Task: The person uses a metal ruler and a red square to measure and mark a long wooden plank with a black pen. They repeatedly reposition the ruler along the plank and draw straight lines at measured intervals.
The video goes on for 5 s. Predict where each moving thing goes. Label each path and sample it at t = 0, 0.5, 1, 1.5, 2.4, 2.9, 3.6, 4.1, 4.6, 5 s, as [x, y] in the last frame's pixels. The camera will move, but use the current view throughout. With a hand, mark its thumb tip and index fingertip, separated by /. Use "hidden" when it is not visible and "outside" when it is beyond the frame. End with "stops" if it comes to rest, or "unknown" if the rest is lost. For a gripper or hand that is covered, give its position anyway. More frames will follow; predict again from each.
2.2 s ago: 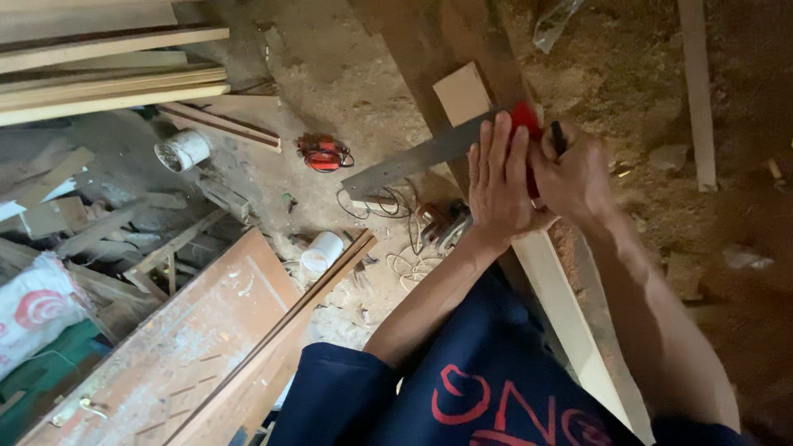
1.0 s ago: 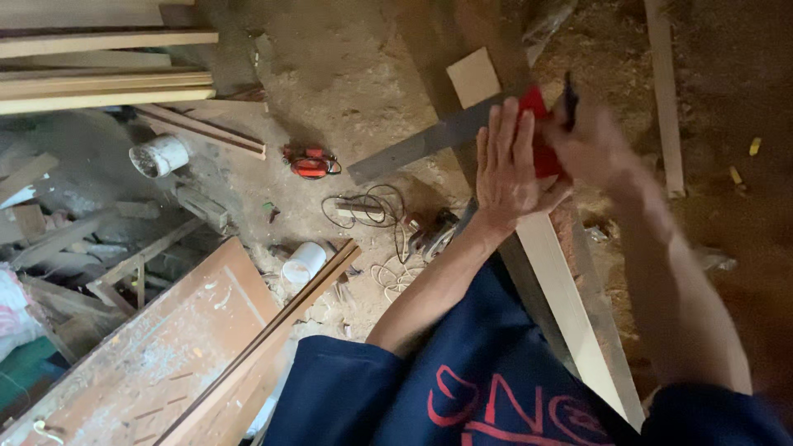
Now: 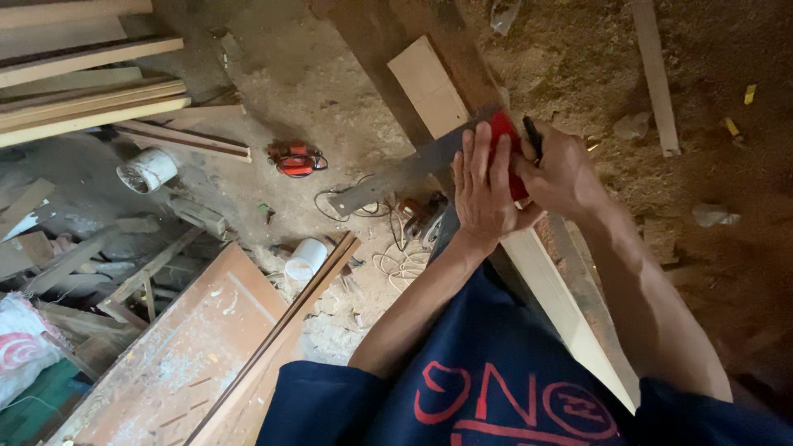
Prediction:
metal try square with red handle: [436, 154] [430, 159] [438, 163] [531, 227] [678, 329] [559, 341] [435, 227] [441, 201] [444, 187] [439, 203]
black pen: [533, 136] [568, 100] [547, 116] [604, 248] [671, 401] [615, 399] [564, 367] [546, 347] [547, 350] [625, 361]
long pale wooden plank: [540, 270] [540, 270] [540, 270] [546, 295] [574, 340] [605, 436] [545, 304] [558, 330] [567, 336] [564, 328]
left hand: [547, 193]/[504, 139] [545, 189]/[501, 137] [551, 189]/[502, 136] [542, 252]/[468, 202] [531, 230]/[479, 186] [567, 372]/[568, 352] [519, 256]/[480, 239] [523, 237]/[489, 211] [518, 230]/[477, 205] [518, 243]/[480, 222]
right hand: [518, 156]/[530, 160] [559, 100]/[546, 105] [517, 130]/[524, 112] unknown

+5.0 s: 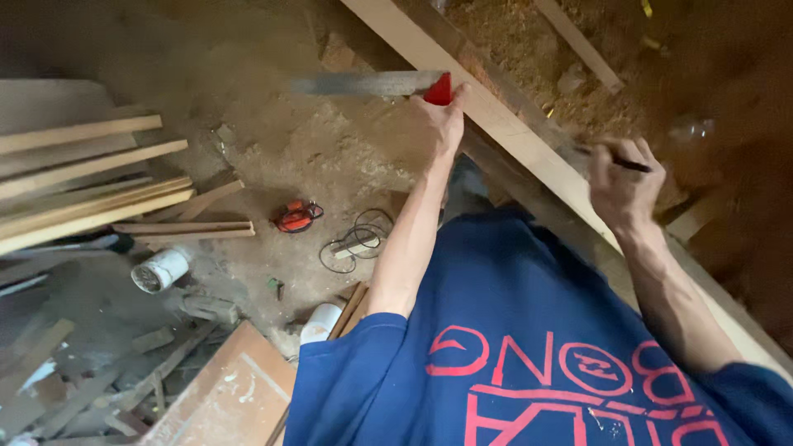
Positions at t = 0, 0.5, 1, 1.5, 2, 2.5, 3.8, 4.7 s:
metal try square with red handle: [390, 84] [468, 165] [477, 180] [467, 189] [474, 178] [467, 176] [478, 205] [586, 143]
black pen: [617, 160] [567, 216] [621, 167] [554, 154] [681, 205] [685, 263] [572, 252] [618, 308]
long pale wooden plank: [551, 171] [572, 197] [543, 224] [524, 224] [554, 232] [588, 241] [623, 281] [611, 256]
left hand: [468, 91]/[436, 104] [558, 153]/[498, 171] [509, 183]/[507, 170] [500, 199]/[493, 175] [511, 182]/[501, 162] [529, 164]/[508, 161] [524, 197]/[503, 190] [568, 226]/[564, 194]
right hand: [590, 158]/[591, 158] [575, 230]/[590, 214] [624, 153]/[588, 171] [528, 161]/[516, 155] [649, 220]/[636, 228] [662, 292]/[681, 280] [576, 278]/[609, 255] [614, 288]/[618, 283]

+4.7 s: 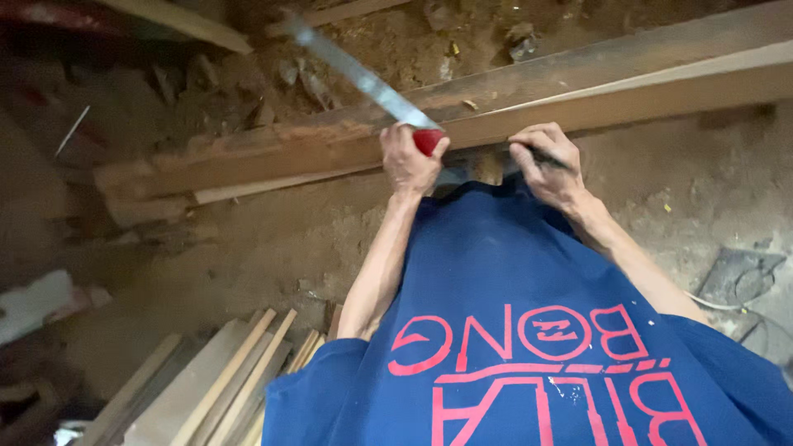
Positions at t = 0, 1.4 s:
black pen: [544, 156] [596, 152]
right hand: [521, 146]/[520, 139] [569, 132]/[569, 127]

